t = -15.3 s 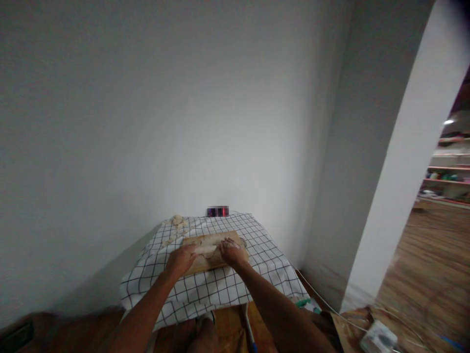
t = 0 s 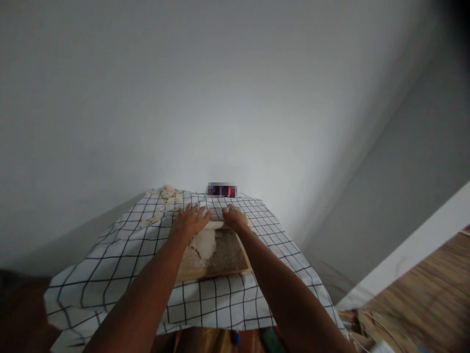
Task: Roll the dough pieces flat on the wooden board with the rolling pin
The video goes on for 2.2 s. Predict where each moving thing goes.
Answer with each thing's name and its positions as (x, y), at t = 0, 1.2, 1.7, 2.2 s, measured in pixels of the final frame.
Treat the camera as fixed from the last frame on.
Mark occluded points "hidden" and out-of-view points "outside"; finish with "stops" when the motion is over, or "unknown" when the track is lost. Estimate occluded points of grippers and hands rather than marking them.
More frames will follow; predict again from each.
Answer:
light wooden rolling pin: (214, 225) hidden (214, 241) (213, 253)

